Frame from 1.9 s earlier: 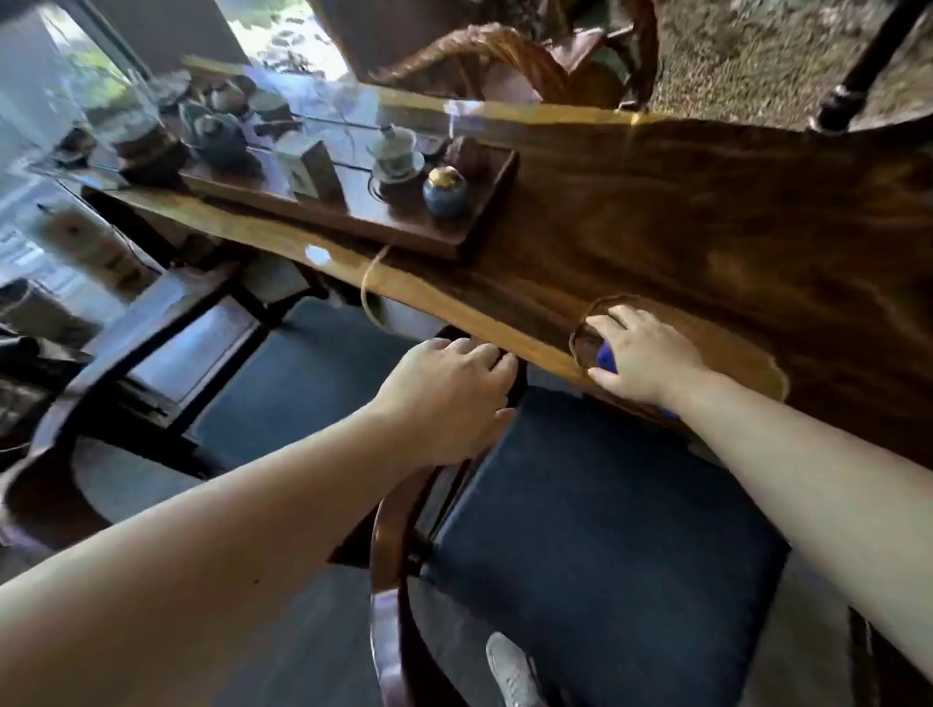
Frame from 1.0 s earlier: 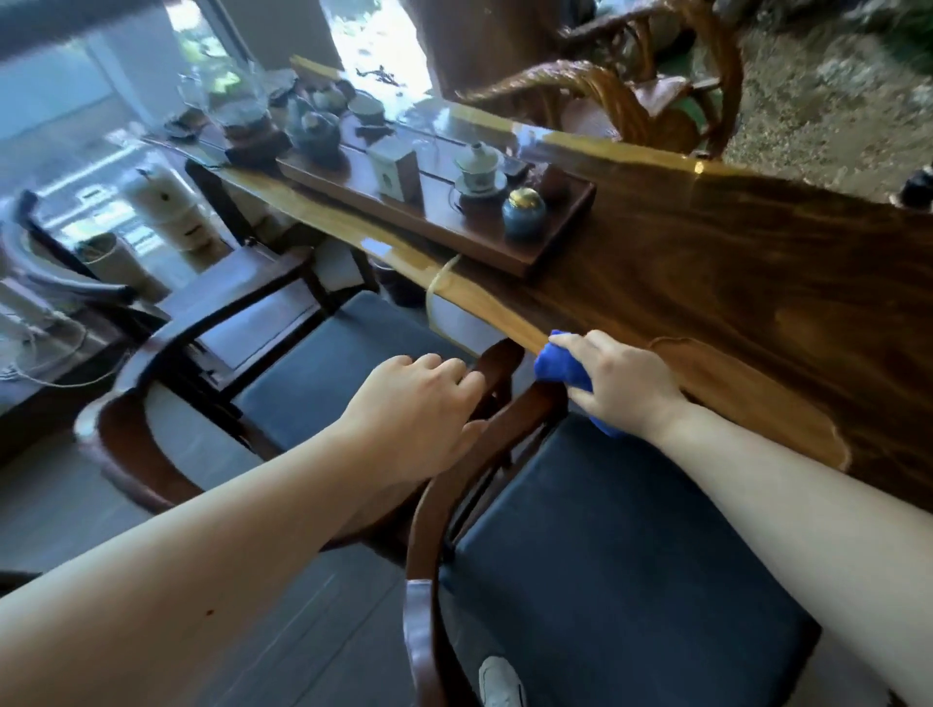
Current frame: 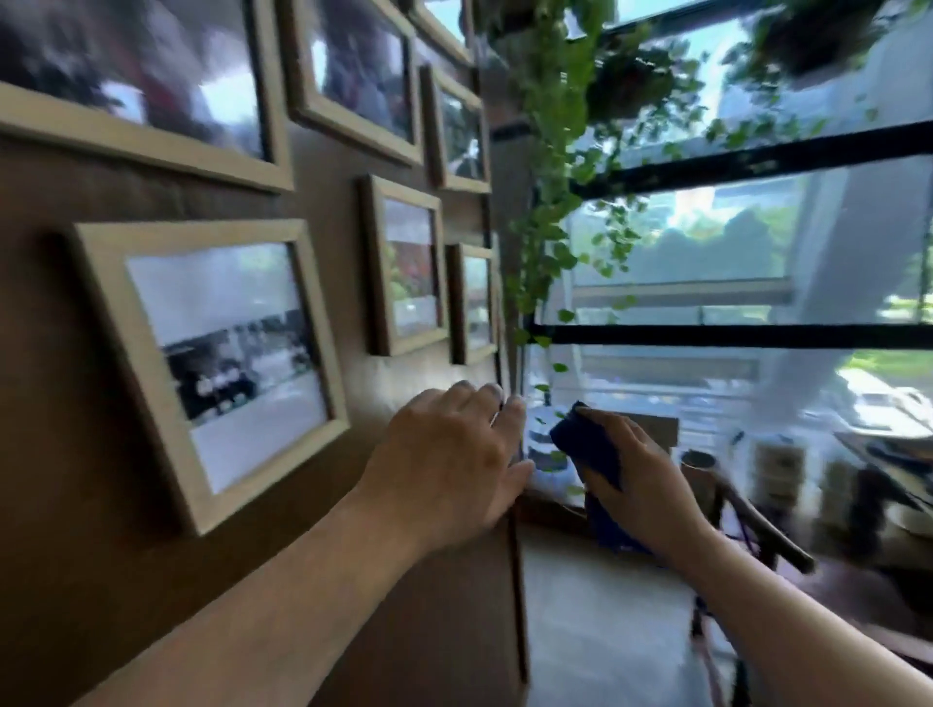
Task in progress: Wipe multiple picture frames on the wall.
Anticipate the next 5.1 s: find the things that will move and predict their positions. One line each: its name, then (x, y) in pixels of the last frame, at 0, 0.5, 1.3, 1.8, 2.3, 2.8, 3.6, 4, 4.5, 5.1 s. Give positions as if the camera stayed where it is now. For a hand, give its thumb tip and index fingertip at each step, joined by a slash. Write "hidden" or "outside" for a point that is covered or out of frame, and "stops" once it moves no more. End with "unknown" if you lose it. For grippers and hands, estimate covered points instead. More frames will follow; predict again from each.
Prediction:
blue rag: (592, 461) (413, 339) (196, 334) (215, 364) (233, 415) (239, 462) (351, 403) (401, 365) (456, 308) (436, 242)
left hand: (530, 470)/(505, 413) (357, 363)/(321, 272) (183, 386)/(134, 219) (180, 386)/(129, 219) (194, 392)/(129, 217) (192, 394)/(126, 219) (202, 392)/(136, 221) (372, 395)/(341, 303) (446, 328)/(433, 265) (418, 258)/(408, 175)
right hand: (585, 474)/(583, 414) (393, 343)/(391, 287) (173, 340)/(180, 281) (204, 382)/(191, 325) (242, 450)/(220, 402) (240, 498)/(217, 445) (337, 410)/(326, 373) (391, 376)/(385, 328) (439, 311)/(445, 265) (427, 240)/(434, 199)

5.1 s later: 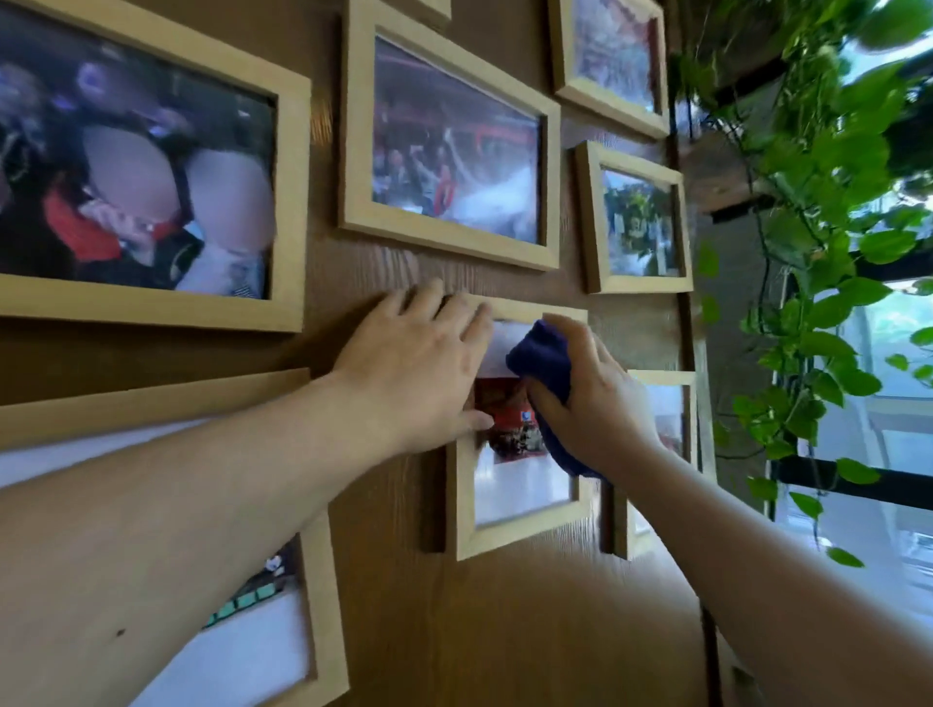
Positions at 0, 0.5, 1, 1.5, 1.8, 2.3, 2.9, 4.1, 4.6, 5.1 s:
blue rag: (545, 379) (505, 421) (559, 367) (545, 423) (555, 461) (578, 444) (578, 366) (410, 181) (405, 181) (465, 180)
left hand: (500, 410)/(493, 288) (483, 443)/(480, 296) (481, 454)/(478, 298) (478, 453)/(475, 298) (482, 454)/(475, 298) (483, 455)/(477, 299) (502, 392)/(475, 275) (411, 222)/(368, 72) stops
right hand: (531, 376)/(546, 315) (493, 434)/(489, 388) (547, 362)/(550, 326) (539, 429)/(531, 394) (550, 481)/(540, 444) (576, 458)/(562, 426) (561, 368)/(557, 325) (407, 204)/(389, 155) (405, 203)/(390, 148) (456, 181)/(447, 131)

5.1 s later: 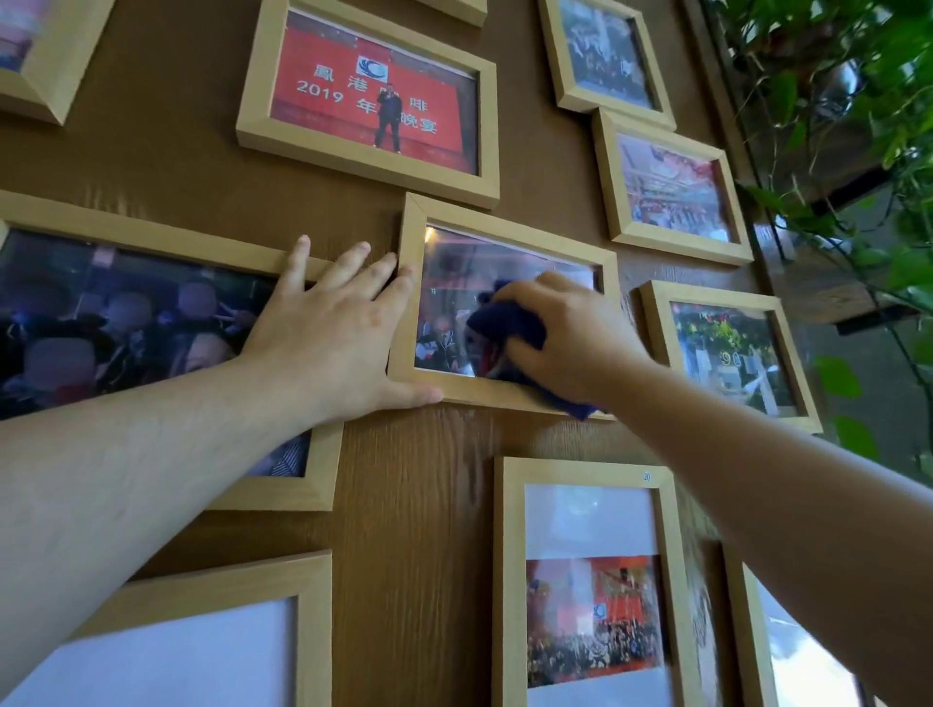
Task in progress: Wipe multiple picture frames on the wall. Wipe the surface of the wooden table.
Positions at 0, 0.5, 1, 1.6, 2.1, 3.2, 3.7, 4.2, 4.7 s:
blue rag: (513, 337) (587, 322) (570, 366) (592, 381) (649, 399) hidden hidden hidden hidden
left hand: (451, 385)/(417, 251) (451, 386)/(417, 252) (451, 387)/(415, 254) (457, 387)/(410, 262) (559, 474)/(533, 335) unknown
right hand: (504, 338)/(495, 293) (586, 318)/(579, 281) (571, 372)/(549, 335) (587, 394)/(569, 349) (640, 407)/(617, 362) unknown

